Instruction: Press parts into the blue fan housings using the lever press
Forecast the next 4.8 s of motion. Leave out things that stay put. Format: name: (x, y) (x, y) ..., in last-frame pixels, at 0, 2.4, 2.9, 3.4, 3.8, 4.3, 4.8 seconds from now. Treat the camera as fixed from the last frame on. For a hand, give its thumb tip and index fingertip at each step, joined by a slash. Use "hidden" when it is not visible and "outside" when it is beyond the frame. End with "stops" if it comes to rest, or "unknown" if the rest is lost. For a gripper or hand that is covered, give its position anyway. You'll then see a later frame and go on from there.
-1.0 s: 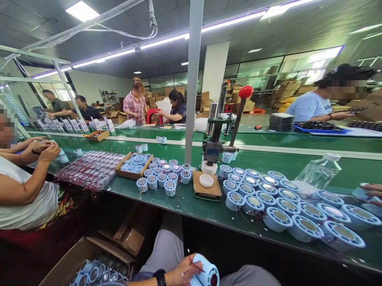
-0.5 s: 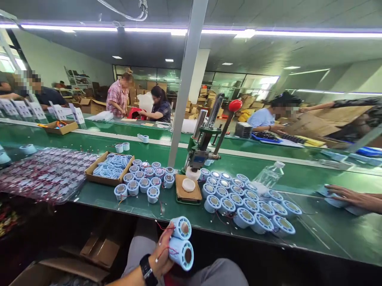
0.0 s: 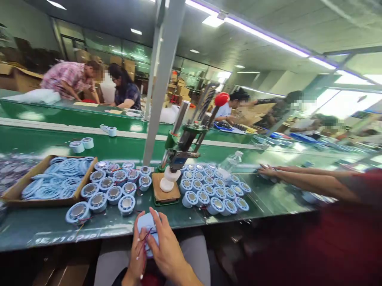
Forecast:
blue fan housing: (152, 242) hidden hidden (178, 222) (184, 221) (186, 220) (166, 216)
blue fan housing: (146, 225) hidden (152, 205) (153, 198) stops
blue slotted ring cover: hidden hidden hidden (163, 232) (158, 218) (160, 214) (167, 213)
left hand: (148, 234)/(150, 217) (68, 176)/(68, 177) unknown

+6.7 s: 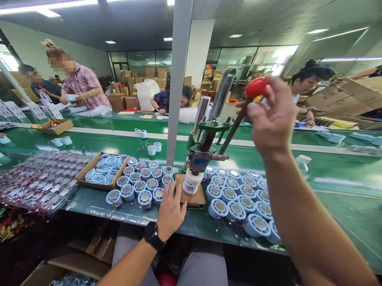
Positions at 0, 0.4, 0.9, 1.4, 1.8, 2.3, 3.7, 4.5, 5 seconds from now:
blue fan housing: (191, 185) (192, 187) (284, 223) (331, 220) stops
blue fan housing: (159, 195) (159, 195) (159, 195) (159, 195) (168, 195) (199, 224) (179, 215) (175, 214) (190, 183)
blue slotted ring cover: hidden hidden (289, 224) (336, 218) stops
blue slotted ring cover: hidden hidden hidden (168, 222) (161, 225) (167, 225) (177, 214) (174, 213) hidden
left hand: (181, 203)/(181, 185) (172, 218)/(175, 197) (109, 165)/(108, 173) (164, 226)/(170, 227) (165, 226)/(164, 222) (167, 227)/(169, 212) (175, 220)/(179, 197) (176, 218)/(172, 202) (195, 186)/(191, 174)
right hand: (253, 112)/(263, 87) (185, 185)/(203, 175) (269, 217)/(293, 214) (316, 196)/(323, 194) (160, 200)/(160, 190) (198, 229)/(198, 217) (179, 222)/(178, 203) (182, 224)/(176, 201) (247, 68)/(234, 79)

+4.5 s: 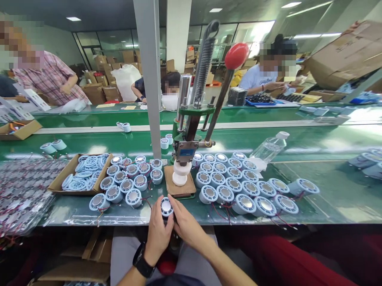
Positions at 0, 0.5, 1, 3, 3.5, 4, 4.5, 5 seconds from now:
blue fan housing: (167, 209) (178, 174) (180, 173) hidden (285, 176) stops
blue fan housing: hidden hidden hidden hidden hidden (224, 144) (181, 223) (172, 213)
blue slotted ring cover: (167, 207) hidden hidden hidden (289, 173) stops
blue slotted ring cover: hidden hidden hidden (162, 213) (158, 202) (155, 198) (153, 200) (149, 215)
press lever with red knob: (223, 93) (216, 101) (231, 178) (221, 95) stops
left hand: (167, 213)/(162, 198) (183, 178)/(179, 166) (185, 182)/(175, 163) (162, 217)/(163, 207) (159, 205)/(157, 195) (156, 208)/(154, 189) (154, 204)/(154, 189) (149, 219)/(135, 197)
right hand: (174, 218)/(166, 196) (227, 35)/(214, 52) (245, 241)/(231, 235) (257, 153)/(263, 151) unknown

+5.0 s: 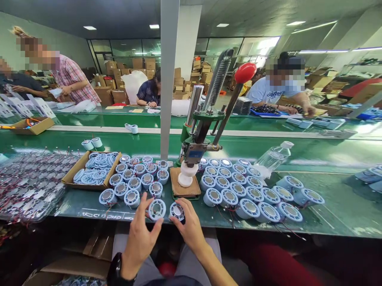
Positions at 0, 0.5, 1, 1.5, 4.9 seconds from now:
blue fan housing: (177, 211) (176, 213) (175, 212) (175, 212) (211, 202)
blue slotted ring cover: (157, 210) (178, 211) (176, 209) (176, 209) (213, 201)
left hand: (157, 214)/(145, 192) (177, 217)/(170, 194) (175, 215)/(169, 193) (173, 216)/(171, 195) (156, 207)/(163, 199)
right hand: (173, 215)/(173, 201) (179, 218)/(184, 203) (179, 215)/(185, 200) (173, 214)/(177, 199) (205, 200)/(218, 189)

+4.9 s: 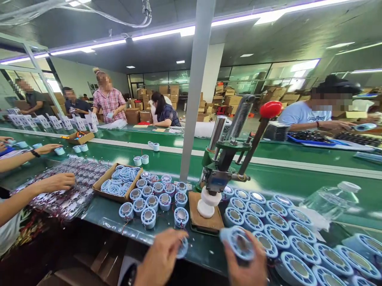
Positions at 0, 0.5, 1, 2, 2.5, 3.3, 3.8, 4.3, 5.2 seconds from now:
blue fan housing: (238, 242) (298, 258) outside outside outside outside outside outside hidden
blue fan housing: (181, 217) (181, 217) (181, 217) (211, 249) (193, 237) (189, 234) (189, 234) (188, 234) (210, 202)
blue slotted ring cover: (241, 242) hidden hidden hidden outside outside outside outside hidden
blue slotted ring cover: (181, 247) (174, 245) (170, 241) (179, 233) (189, 235) (188, 233) (187, 233) (187, 232) hidden
left hand: (173, 231)/(180, 224) (178, 250)/(180, 230) (173, 249)/(171, 220) (179, 247)/(180, 221) (186, 243)/(184, 218) (186, 241)/(187, 217) (187, 240)/(183, 218) (188, 242)/(185, 222) (217, 213)/(213, 195)

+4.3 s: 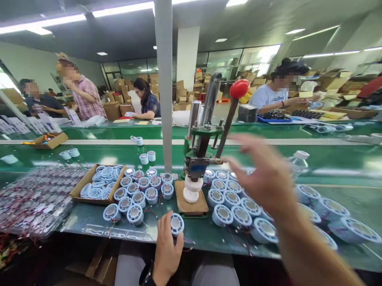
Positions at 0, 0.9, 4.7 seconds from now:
blue fan housing: (176, 226) (195, 191) hidden
press lever with red knob: (229, 119) (228, 131) (236, 130)
left hand: (178, 232)/(174, 214) (202, 200)/(198, 183) unknown
right hand: (224, 160)/(224, 140) (234, 86)/(222, 91) unknown

